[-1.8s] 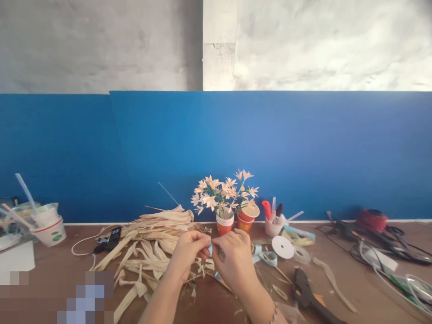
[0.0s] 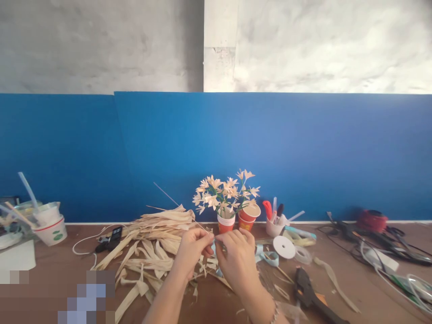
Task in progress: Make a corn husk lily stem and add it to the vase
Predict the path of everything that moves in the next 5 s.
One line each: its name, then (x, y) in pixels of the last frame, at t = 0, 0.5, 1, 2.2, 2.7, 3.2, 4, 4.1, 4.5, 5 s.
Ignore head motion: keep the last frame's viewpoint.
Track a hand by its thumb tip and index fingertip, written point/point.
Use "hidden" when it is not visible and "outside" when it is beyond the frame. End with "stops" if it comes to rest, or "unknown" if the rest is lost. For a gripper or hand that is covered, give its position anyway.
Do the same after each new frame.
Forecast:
light blue ribbon: (215, 251) (226, 267) (214, 249) (220, 261) (217, 260) stops
left hand: (216, 234)/(213, 242) (217, 245)/(211, 250) (216, 236)/(212, 242) (218, 239)/(214, 243) (218, 239)/(214, 240) (216, 234)/(212, 237) stops
right hand: (220, 240)/(215, 243) (215, 255)/(216, 262) (218, 241)/(215, 249) (217, 246)/(216, 253) (225, 237)/(220, 242) (221, 241)/(218, 245) (224, 238)/(220, 244) (224, 237)/(220, 242) (221, 246)/(221, 253) (224, 242)/(221, 247)

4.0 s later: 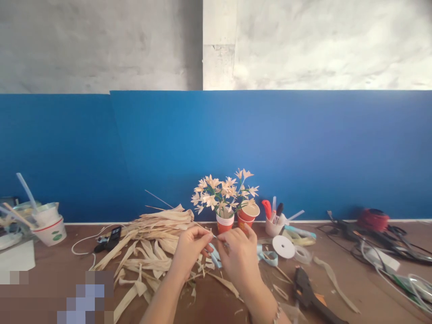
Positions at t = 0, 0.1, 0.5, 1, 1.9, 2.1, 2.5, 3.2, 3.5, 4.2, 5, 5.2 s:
left hand: (214, 235)/(212, 238) (213, 235)/(212, 236) (214, 239)/(212, 238) (214, 236)/(212, 239) (214, 239)/(213, 241) (215, 242)/(215, 242) (218, 240)/(217, 245) (218, 238)/(213, 239) (217, 234)/(215, 239) (216, 236)/(212, 245) (219, 241)/(214, 247) (220, 241)/(218, 244)
right hand: (223, 238)/(219, 244) (223, 237)/(219, 243) (220, 246)/(219, 253) (222, 242)/(219, 247) (224, 243)/(217, 247) (223, 247)/(218, 253) (222, 251)/(217, 249) (227, 233)/(222, 237) (223, 236)/(218, 241) (221, 249)/(218, 243) (222, 250)/(219, 249) (225, 242)/(222, 247)

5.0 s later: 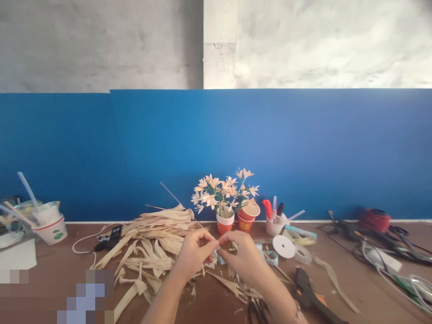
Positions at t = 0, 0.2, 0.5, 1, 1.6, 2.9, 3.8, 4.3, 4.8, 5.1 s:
light blue ribbon: (219, 257) (220, 258) (219, 257) (221, 258) (225, 256) (227, 259) (227, 261) (230, 262) (228, 263) (230, 266)
right hand: (222, 249)/(219, 249) (225, 241)/(222, 247) (222, 242)/(220, 247) (219, 248)/(217, 244) (217, 245)/(219, 247) (220, 238)/(218, 245) (219, 236)/(223, 243) (222, 234)/(222, 241) (220, 233)/(223, 240) (237, 243)/(240, 252)

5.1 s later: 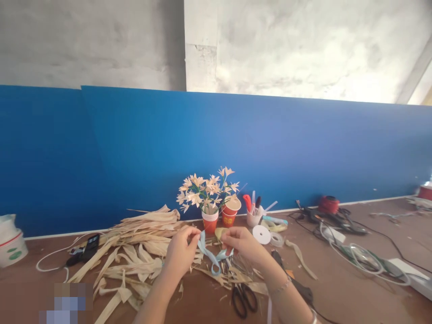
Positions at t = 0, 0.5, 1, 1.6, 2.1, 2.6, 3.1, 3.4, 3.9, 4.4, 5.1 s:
corn husk lily stem on thin wire: (200, 236) (201, 239) (210, 245) (212, 246) (214, 248) (214, 249) (213, 248) (212, 246) (213, 247) (208, 246) (209, 245)
light blue ribbon: (215, 258) (216, 257) (223, 255) (220, 257) (218, 260) (217, 260) (220, 257) (223, 254) (220, 257) (216, 269) (216, 273)
black hot glue gun: (287, 274) (287, 274) (286, 260) (242, 270) (239, 271) (238, 270) (244, 265) (276, 269) (278, 273) stops
left hand: (198, 235)/(202, 237) (198, 238)/(203, 241) (207, 246)/(211, 248) (210, 248)/(214, 251) (212, 250)/(217, 253) (212, 250)/(217, 254) (211, 250)/(215, 253) (210, 248)/(214, 251) (212, 249)/(216, 251) (204, 243)/(210, 247) (204, 245)/(207, 248)
right hand: (220, 236)/(224, 244) (272, 244)/(266, 243) (291, 269)/(286, 261) (237, 273)/(237, 277) (239, 277)/(237, 276) (239, 276)/(238, 277) (245, 269)/(243, 267) (282, 279)/(279, 269) (225, 256)/(217, 237) (211, 243)/(212, 249) (208, 244)/(209, 250)

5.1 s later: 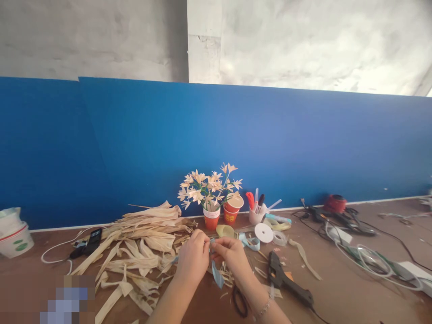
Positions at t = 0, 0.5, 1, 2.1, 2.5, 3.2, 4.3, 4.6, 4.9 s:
corn husk lily stem on thin wire: (210, 242) (210, 243) (213, 240) (221, 257) (221, 258) (222, 257) (202, 238) (199, 242) (204, 251)
light blue ribbon: (217, 270) (216, 271) (215, 272) (233, 248) (233, 248) (234, 248) (221, 254) stops
black-handled scissors: (238, 295) (238, 295) (238, 295) hidden hidden hidden (240, 287) (248, 276) (261, 285)
small husk flower with green stalk: hidden hidden hidden hidden hidden hidden hidden (233, 269) (273, 271)
left hand: (205, 242)/(209, 245) (206, 243)/(209, 245) (210, 238)/(212, 240) (220, 260)/(222, 259) (220, 260)/(221, 261) (219, 258)/(221, 260) (202, 240)/(207, 237) (205, 239)/(205, 239) (207, 251)/(208, 249)
right hand: (209, 242)/(211, 247) (211, 238)/(210, 246) (214, 238)/(213, 239) (221, 258)/(223, 260) (222, 260)/(225, 261) (222, 257)/(224, 259) (253, 293)/(241, 269) (257, 281)/(245, 262) (280, 295)/(276, 297)

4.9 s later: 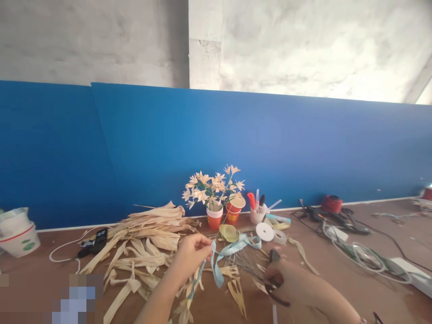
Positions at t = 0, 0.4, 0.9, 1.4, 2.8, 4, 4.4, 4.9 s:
corn husk lily stem on thin wire: (209, 248) (202, 254) (200, 240) (195, 236) (199, 235) (199, 237) (198, 240) (199, 242)
light blue ribbon: (228, 250) (227, 251) (225, 251) (227, 249) (242, 240) stops
black-handled scissors: (263, 280) (266, 267) (246, 258) (216, 270) (213, 253) (212, 249) stops
small husk flower with green stalk: (275, 265) (328, 266) (315, 275) stops
left hand: (212, 249)/(213, 247) (206, 254)/(206, 253) (203, 236)/(201, 236) (199, 231)/(198, 230) (200, 233)/(195, 228) (200, 234)/(196, 234) (199, 236)/(194, 237) (199, 239)/(196, 240)
right hand: (281, 289)/(277, 291) (279, 275)/(276, 278) (243, 269)/(237, 256) (217, 286)/(213, 273) (206, 263)/(204, 245) (207, 259)/(202, 245) stops

